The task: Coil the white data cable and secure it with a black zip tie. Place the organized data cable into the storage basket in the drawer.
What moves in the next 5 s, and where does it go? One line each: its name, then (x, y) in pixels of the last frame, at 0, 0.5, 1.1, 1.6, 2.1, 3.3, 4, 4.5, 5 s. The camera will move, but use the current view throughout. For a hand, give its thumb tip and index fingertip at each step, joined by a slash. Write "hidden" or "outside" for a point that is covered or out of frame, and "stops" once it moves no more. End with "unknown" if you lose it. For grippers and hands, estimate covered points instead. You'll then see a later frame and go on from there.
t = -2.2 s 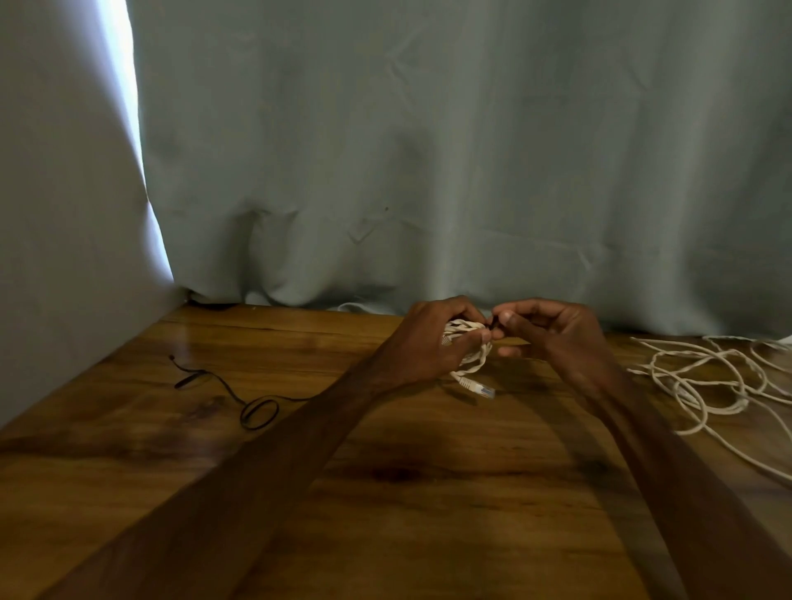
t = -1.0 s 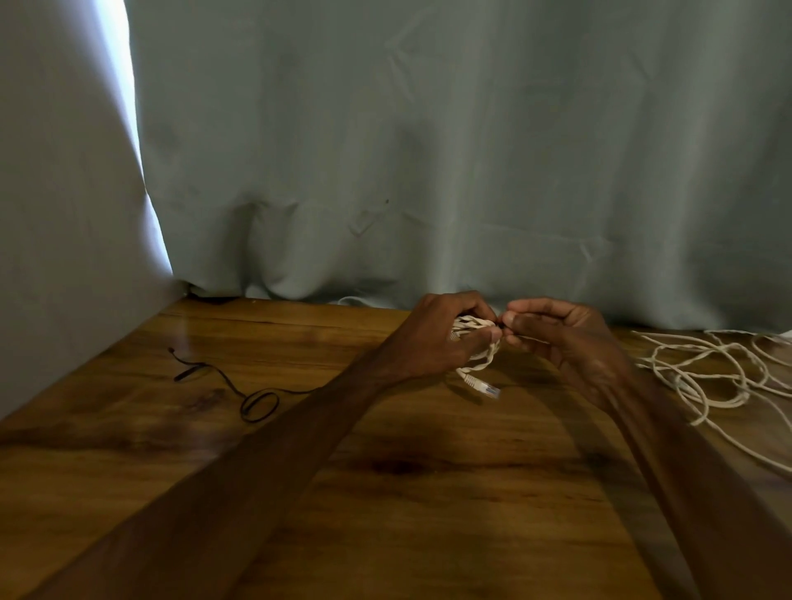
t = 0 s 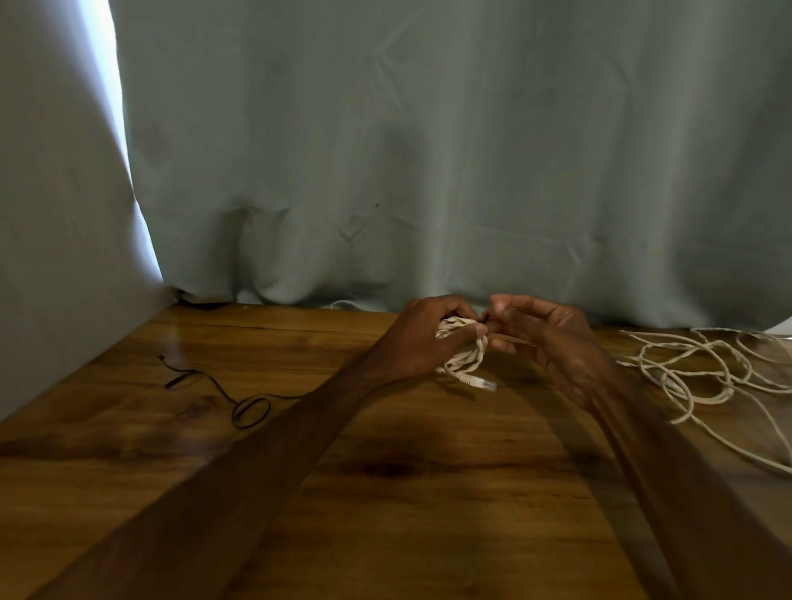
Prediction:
coiled white data cable with black tie: (462, 345) (437, 329) (438, 328) (442, 324) (458, 319) (712, 421) outside outside outside
left hand: (481, 325)/(477, 319) (441, 299)/(435, 303) (447, 306)/(437, 298) (449, 304)/(443, 294) (463, 299)/(457, 286) (705, 394)/(659, 405) outside outside outside
right hand: (503, 314)/(494, 303) (461, 351)/(462, 348) (448, 349)/(446, 346) (454, 339)/(445, 340) (456, 335)/(454, 332) (756, 448)/(718, 425) unknown

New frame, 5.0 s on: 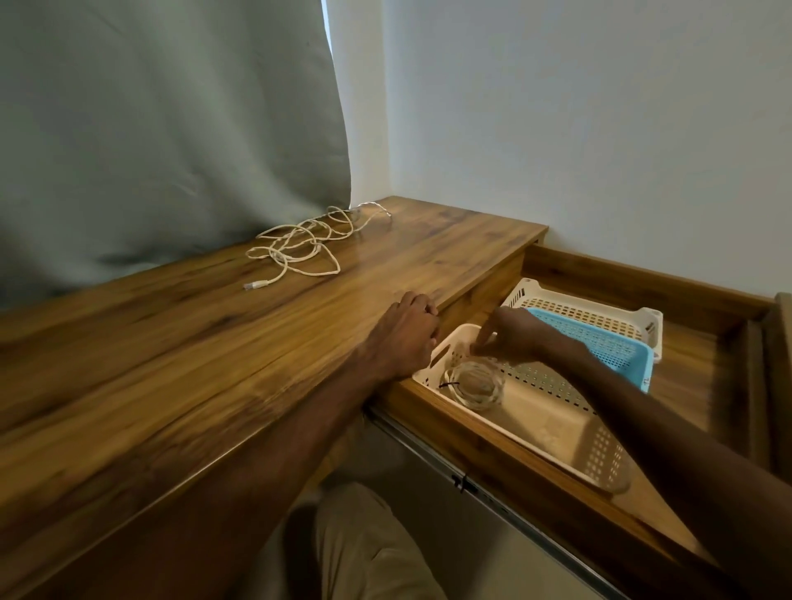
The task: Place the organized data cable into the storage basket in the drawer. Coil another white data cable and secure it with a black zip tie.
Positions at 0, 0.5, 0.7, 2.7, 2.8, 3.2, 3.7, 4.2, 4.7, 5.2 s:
smooth white data cable: (293, 250) (293, 250) (293, 250) (195, 208) (185, 209) (138, 218) (135, 238) (76, 233) (0, 263) (59, 262)
twisted white data cable: (346, 219) (346, 219) (346, 219) (346, 219) (346, 219) (346, 219) (346, 219) (346, 219) (295, 256) (269, 259)
left hand: (439, 338)/(441, 332) (345, 301)/(347, 301) (283, 307)/(281, 305) (215, 291)/(214, 273) (208, 287)/(206, 269) (142, 243)/(167, 249) (194, 268)/(204, 250) (78, 210)/(77, 249) outside outside
right hand: (472, 348)/(479, 347) (383, 297)/(382, 299) (341, 298)/(337, 301) (233, 186)/(222, 170) unknown

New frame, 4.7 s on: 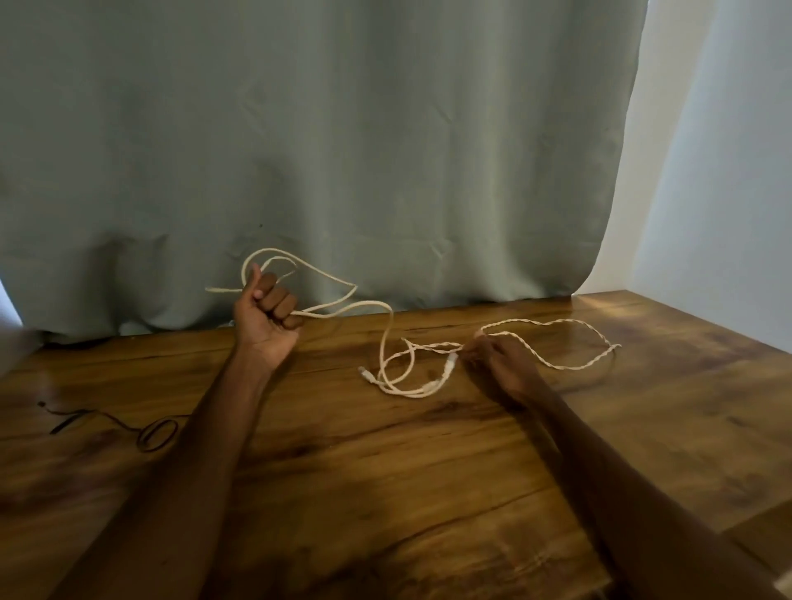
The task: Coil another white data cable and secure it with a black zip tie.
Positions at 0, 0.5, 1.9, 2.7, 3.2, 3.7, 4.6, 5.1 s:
smooth white data cable: (309, 301) (348, 312) (401, 352) (411, 356) (355, 312) (380, 326) (387, 363) (390, 371)
twisted white data cable: (520, 344) (510, 350) (564, 358) (561, 358) (550, 359) (602, 362) (567, 345) (567, 345)
left hand: (263, 268)/(266, 297) (307, 265)/(310, 293) (430, 338)/(421, 364) (432, 350)/(426, 359) (363, 302)/(363, 311) (391, 316)/(391, 327) (388, 312)/(396, 348) (384, 343)/(367, 353)
right hand: (478, 331)/(462, 355) (430, 364)/(416, 341) (449, 356)/(439, 362) (459, 337)/(446, 342) (413, 363)/(423, 336) (488, 357)/(492, 342) (397, 361)/(387, 337) (408, 348)/(394, 341)

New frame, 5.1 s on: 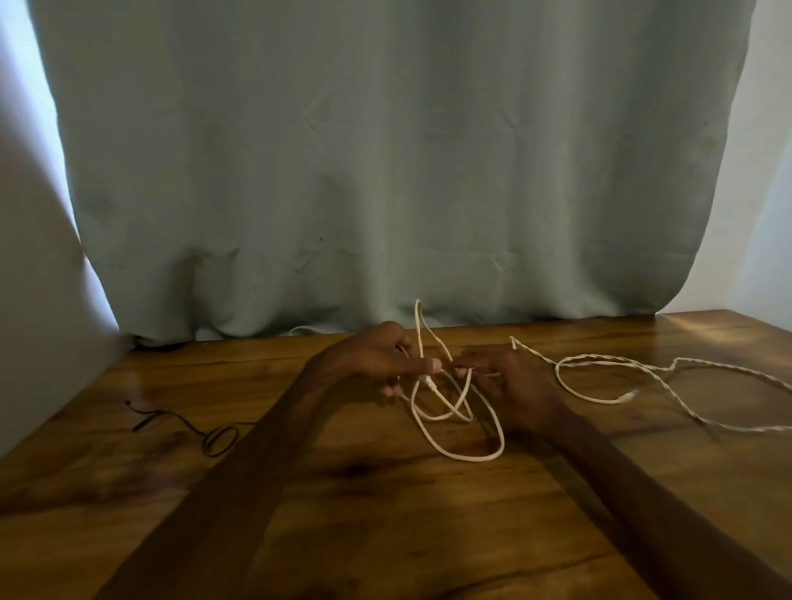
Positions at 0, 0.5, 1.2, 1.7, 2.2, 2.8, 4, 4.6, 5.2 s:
smooth white data cable: (448, 393) (461, 385) (446, 366) (434, 356) (439, 376) (447, 380) (413, 389) (394, 398) (436, 416)
left hand: (441, 362)/(423, 372) (461, 374)/(459, 333) (428, 285)/(434, 303) (397, 276)/(400, 293) (419, 291)/(428, 316) (407, 305)/(419, 323) (412, 311)/(421, 270) (377, 318)/(370, 279) (373, 315)/(367, 277)
right hand: (467, 369)/(452, 360) (483, 357)/(472, 355) (505, 318)/(495, 309) (492, 328)/(483, 332) (465, 317)/(463, 300) (423, 310)/(420, 308) (403, 414)/(390, 382) (386, 363)/(396, 381) (426, 346)/(434, 373)

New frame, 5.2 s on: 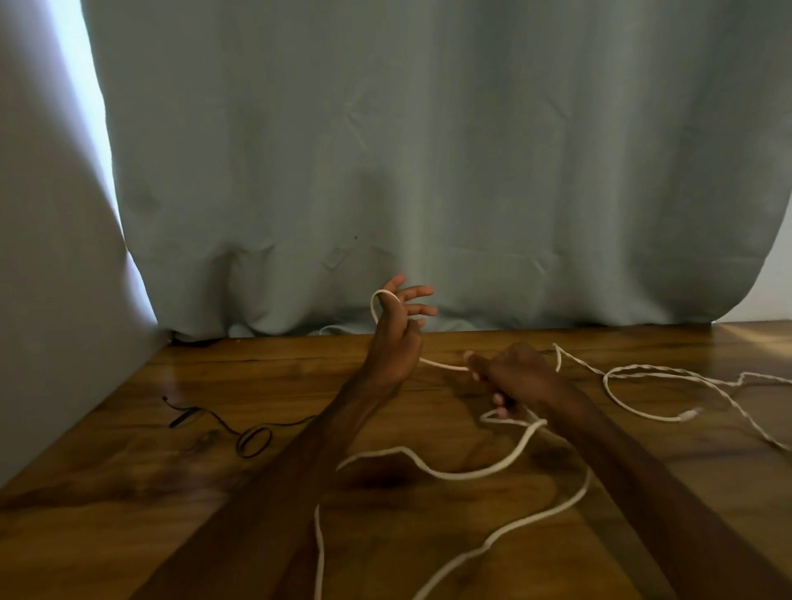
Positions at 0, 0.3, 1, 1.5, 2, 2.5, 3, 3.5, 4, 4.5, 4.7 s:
smooth white data cable: (476, 427) (486, 419) (474, 403) (499, 409) (466, 379) (515, 347) (486, 342) (461, 322) (474, 320) (465, 325) (445, 313)
left hand: (410, 318)/(405, 278) (404, 330)/(404, 287) (485, 321)/(479, 369) (468, 283)/(493, 282) (412, 295)/(408, 278) (443, 321)/(444, 305) (417, 300)/(384, 325) (450, 310)/(412, 330) (477, 315)/(438, 345) (480, 301)/(469, 323) (467, 302)/(501, 299)
right hand: (467, 353)/(475, 381) (479, 344)/(457, 350) (507, 306)/(495, 295) (453, 356)/(451, 341) (426, 352)/(427, 366) (464, 327)/(451, 328) (546, 291)/(519, 294) (452, 343)/(444, 305) (491, 304)/(485, 304) (491, 307)/(483, 330) (466, 332)/(453, 364)

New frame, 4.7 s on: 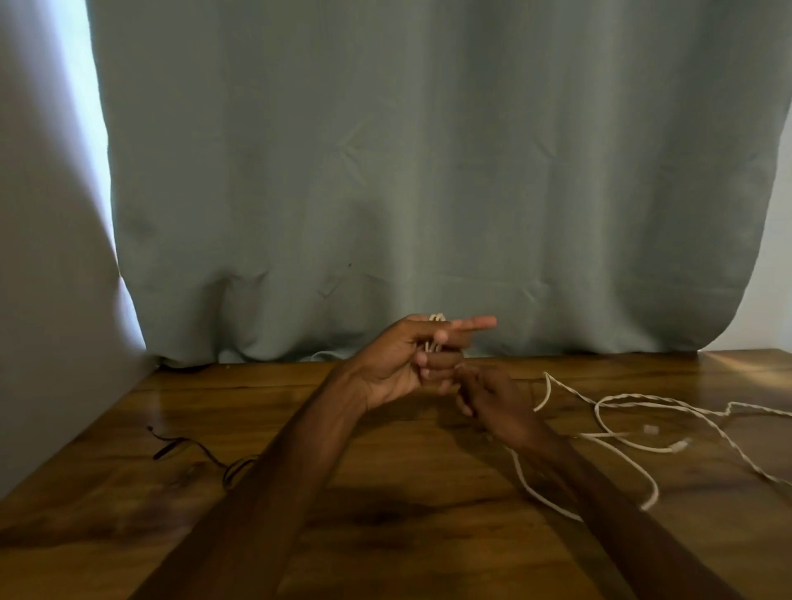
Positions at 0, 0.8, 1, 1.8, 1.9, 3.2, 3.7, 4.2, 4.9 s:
smooth white data cable: (437, 343) (398, 361) (395, 358) (436, 372) (443, 374) (385, 360) (400, 371) (432, 389) (440, 392)
left hand: (459, 333)/(492, 330) (402, 335)/(399, 319) (403, 336)/(413, 322) (447, 350)/(456, 375) (458, 343)/(466, 391) (385, 331)/(391, 319) (427, 347)/(415, 352) (449, 369)/(464, 414) (460, 373)/(440, 394)
right hand: (458, 361)/(445, 394) (418, 402)/(415, 434) (413, 412)/(411, 445) (458, 366)/(453, 374) (471, 354)/(471, 362) (442, 352)/(456, 428) (464, 349)/(455, 383) (480, 338)/(467, 355) (483, 388)/(478, 403)

